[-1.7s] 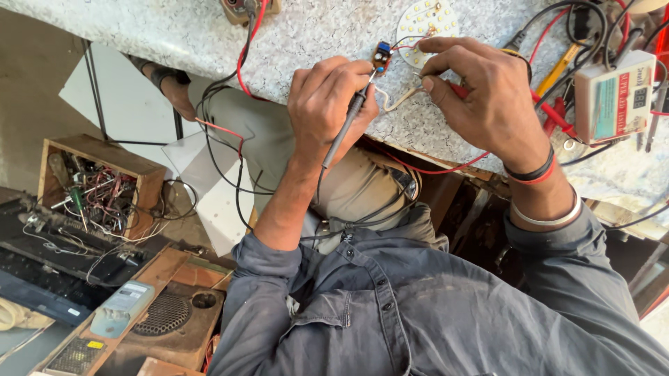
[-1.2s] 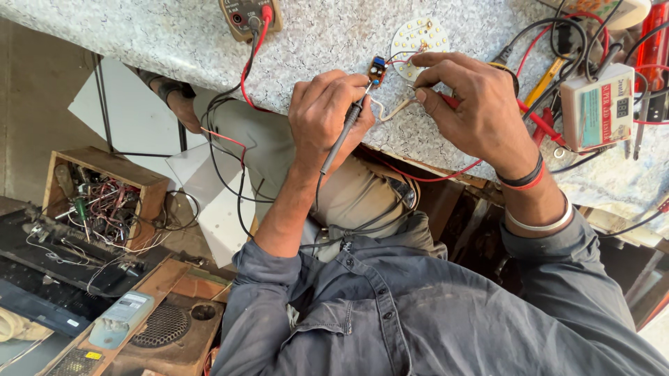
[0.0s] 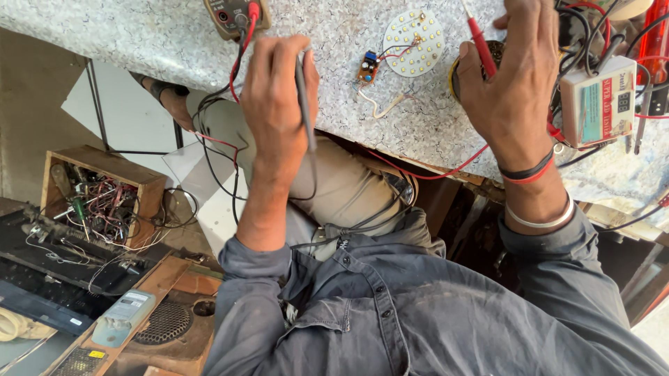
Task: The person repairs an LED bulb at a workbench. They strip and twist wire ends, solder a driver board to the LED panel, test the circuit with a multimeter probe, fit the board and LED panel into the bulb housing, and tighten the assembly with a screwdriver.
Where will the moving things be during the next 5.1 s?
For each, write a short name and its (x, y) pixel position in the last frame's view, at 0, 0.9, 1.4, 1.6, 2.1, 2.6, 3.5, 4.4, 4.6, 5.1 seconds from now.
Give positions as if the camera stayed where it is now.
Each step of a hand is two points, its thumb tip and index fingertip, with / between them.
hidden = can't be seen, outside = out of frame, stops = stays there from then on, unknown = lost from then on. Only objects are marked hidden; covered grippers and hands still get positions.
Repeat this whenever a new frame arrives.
black multimeter probe: (304, 99) (334, 26) stops
red multimeter probe: (481, 46) (499, 38) (512, 31) stops
round LED panel: (413, 43) (413, 43) (360, 54) (353, 69) (365, 82) (366, 93) stops
small driver circuit board: (368, 68) (388, 87) (399, 98) (403, 108) (428, 130) (432, 138) (429, 143) (426, 143) stops
left hand: (309, 54)/(302, 41) (385, 68)/(382, 2) (390, 94)/(409, 80) (389, 117)/(397, 92) (419, 171)/(405, 107) (425, 163)/(412, 109) (423, 162)/(412, 116) (418, 157)/(411, 114) stops
right hand: (481, 53)/(498, 10) (466, 70)/(472, 31) (425, 100)/(456, 18) (420, 120)/(418, 71) (443, 135)/(439, 93) (448, 152)/(446, 102) (448, 163)/(448, 111) (440, 157)/(444, 112) (440, 155)/(444, 111) (440, 152)/(438, 104)

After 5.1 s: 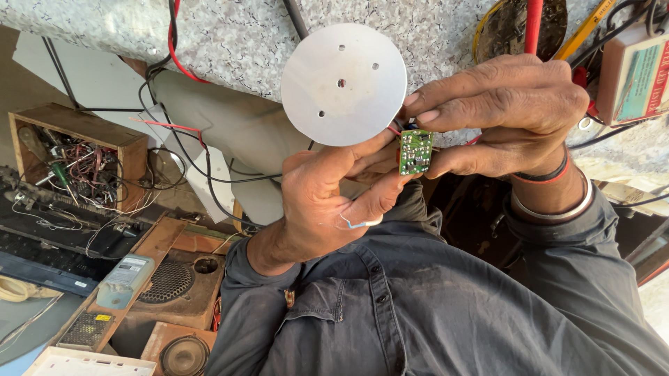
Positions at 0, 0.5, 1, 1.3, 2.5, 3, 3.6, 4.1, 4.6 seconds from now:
round LED panel: (344, 85) (339, 93) (340, 100) (337, 99) (344, 83) (343, 86) (345, 78) (345, 75) (365, 69)
small driver circuit board: (416, 151) (416, 156) (418, 156) (416, 155) (414, 150) (414, 149) (414, 146) (413, 142) (408, 122)
left hand: (405, 170)/(394, 124) (403, 182)/(390, 133) (402, 183)/(392, 134) (400, 182)/(394, 133) (399, 169)/(385, 127) (401, 167)/(387, 126) (398, 167)/(386, 120) (399, 161)/(386, 112) (390, 110)/(375, 82)
right hand: (434, 170)/(433, 114) (434, 174)/(430, 116) (436, 171)/(434, 119) (435, 172)/(434, 118) (428, 166)/(431, 112) (429, 164)/(435, 113) (422, 160)/(430, 108) (420, 154)/(425, 102) (410, 120)/(403, 69)

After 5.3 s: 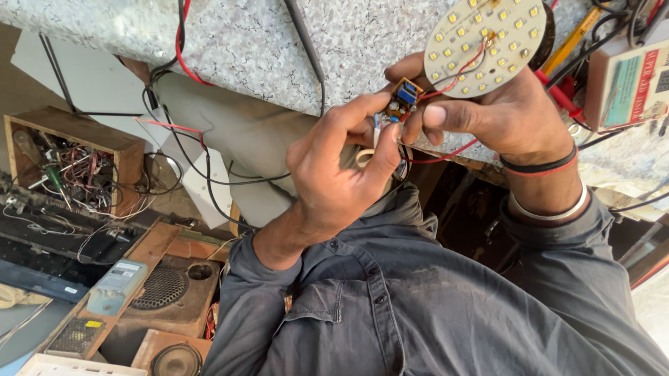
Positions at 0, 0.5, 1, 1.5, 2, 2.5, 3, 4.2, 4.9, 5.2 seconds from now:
round LED panel: (485, 44) (474, 52) (482, 49) (486, 45) (502, 45) (504, 48) (505, 45) (609, 1) (650, 9) outside
small driver circuit board: (402, 101) (400, 116) (413, 121) (421, 121) (427, 119) (428, 125) (428, 120) (533, 5) (550, 7) (580, 1)
left hand: (396, 125)/(378, 97) (393, 140)/(374, 129) (412, 148)/(393, 140) (427, 153)/(402, 143) (416, 156)/(396, 139) (411, 164)/(390, 140) (404, 157)/(385, 135) unknown
right hand: (426, 113)/(407, 71) (430, 123)/(418, 78) (439, 142)/(427, 65) (440, 120)/(429, 88) (449, 122)/(437, 90) (454, 131)/(439, 98) (456, 124)/(438, 90) (586, 14)/(542, 21) (591, 29)/outside (618, 26)/(586, 1)

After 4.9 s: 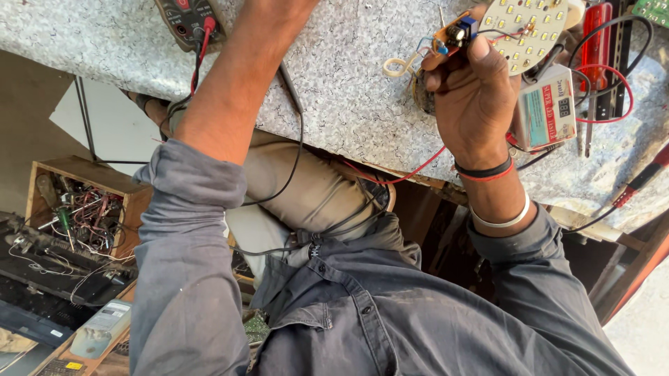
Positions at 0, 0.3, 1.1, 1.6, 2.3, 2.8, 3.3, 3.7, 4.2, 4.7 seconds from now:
round LED panel: (525, 29) (546, 30) (471, 43) (426, 80) (427, 62) (418, 55) (411, 51) (391, 57) (389, 42) (367, 52)
small driver circuit board: (456, 33) (478, 29) (396, 49) (397, 62) (367, 81) (365, 71) (366, 69) (350, 53) (359, 71) hidden
white bulb housing: hidden (383, 1) (368, 75) (367, 73) (362, 86) (364, 73) (368, 73) (350, 55) (356, 67) (359, 93)
right hand: (486, 46)/(469, 27) (508, 44)/(483, 29) (421, 61)/(420, 47) (402, 71)/(410, 52) (379, 86)/(385, 70) (377, 78)/(386, 56) (416, 44)/(427, 22) (387, 62)/(401, 7) (403, 45)/(412, 18) (402, 49)/(399, 12)

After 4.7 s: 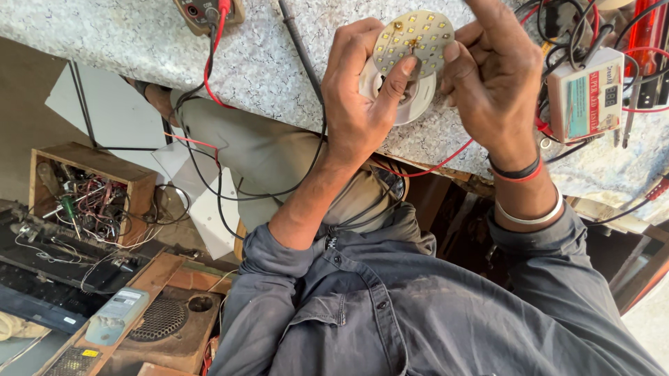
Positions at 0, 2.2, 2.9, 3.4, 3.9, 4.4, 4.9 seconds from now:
round LED panel: (414, 45) (337, 69) (355, 71) (371, 71) (372, 74) (375, 65) (377, 58)
white bulb housing: (402, 90) (335, 121) (346, 115) (362, 106) (360, 106) (367, 102) (373, 99)
red and black soldering iron: hidden hidden (566, 163) (487, 130) (477, 129) (467, 130) (482, 121)
left hand: (413, 62)/(387, 35) (331, 88)/(303, 52) (338, 82)/(319, 64) (354, 72)/(346, 65) (357, 74)/(349, 66) (377, 78)/(364, 71) (375, 72)/(359, 66)
right hand: (453, 42)/(453, 2) (602, 199)/(621, 192) (550, 189)/(569, 159) (480, 157)/(499, 132) (476, 153)/(484, 133) (471, 156)/(477, 141) (478, 153)/(497, 125)

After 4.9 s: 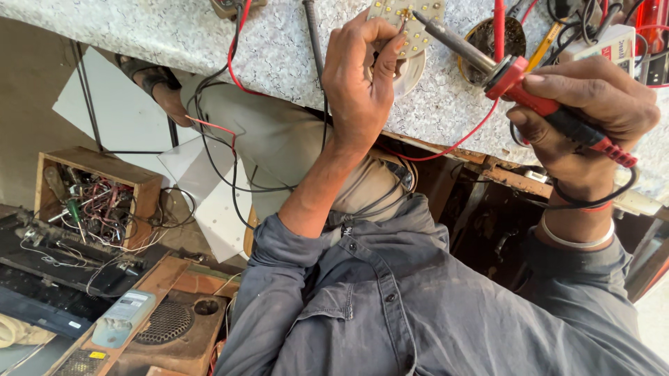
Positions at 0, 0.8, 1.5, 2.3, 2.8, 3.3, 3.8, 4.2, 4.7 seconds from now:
round LED panel: (408, 23) (411, 19) (415, 18) (396, 18) (376, 37) (411, 29) outside outside outside
small driver circuit board: hidden hidden hidden hidden (376, 85) (412, 77) (407, 49) (402, 18) (395, 26)
white bulb housing: (402, 67) (408, 65) (411, 64) (393, 73) (376, 86) (408, 81) (409, 56) (404, 32) (397, 41)
red and black soldering iron: (514, 84) (510, 84) (514, 72) outside outside outside hidden hidden hidden
left hand: (405, 38)/(389, 32) (402, 33)/(396, 24) (417, 39)/(400, 28) (383, 51)/(381, 39) (375, 62)/(361, 57) (406, 61)/(397, 49) (397, 45)/(390, 19) (387, 14)/outside (374, 24)/outside
right hand: (510, 117)/(529, 88) (503, 118)/(523, 90) (515, 105)/(530, 78) (657, 113)/(654, 94) outside outside (426, 31)/(419, 19) (430, 29)/(422, 18) (416, 28)/(425, 19)

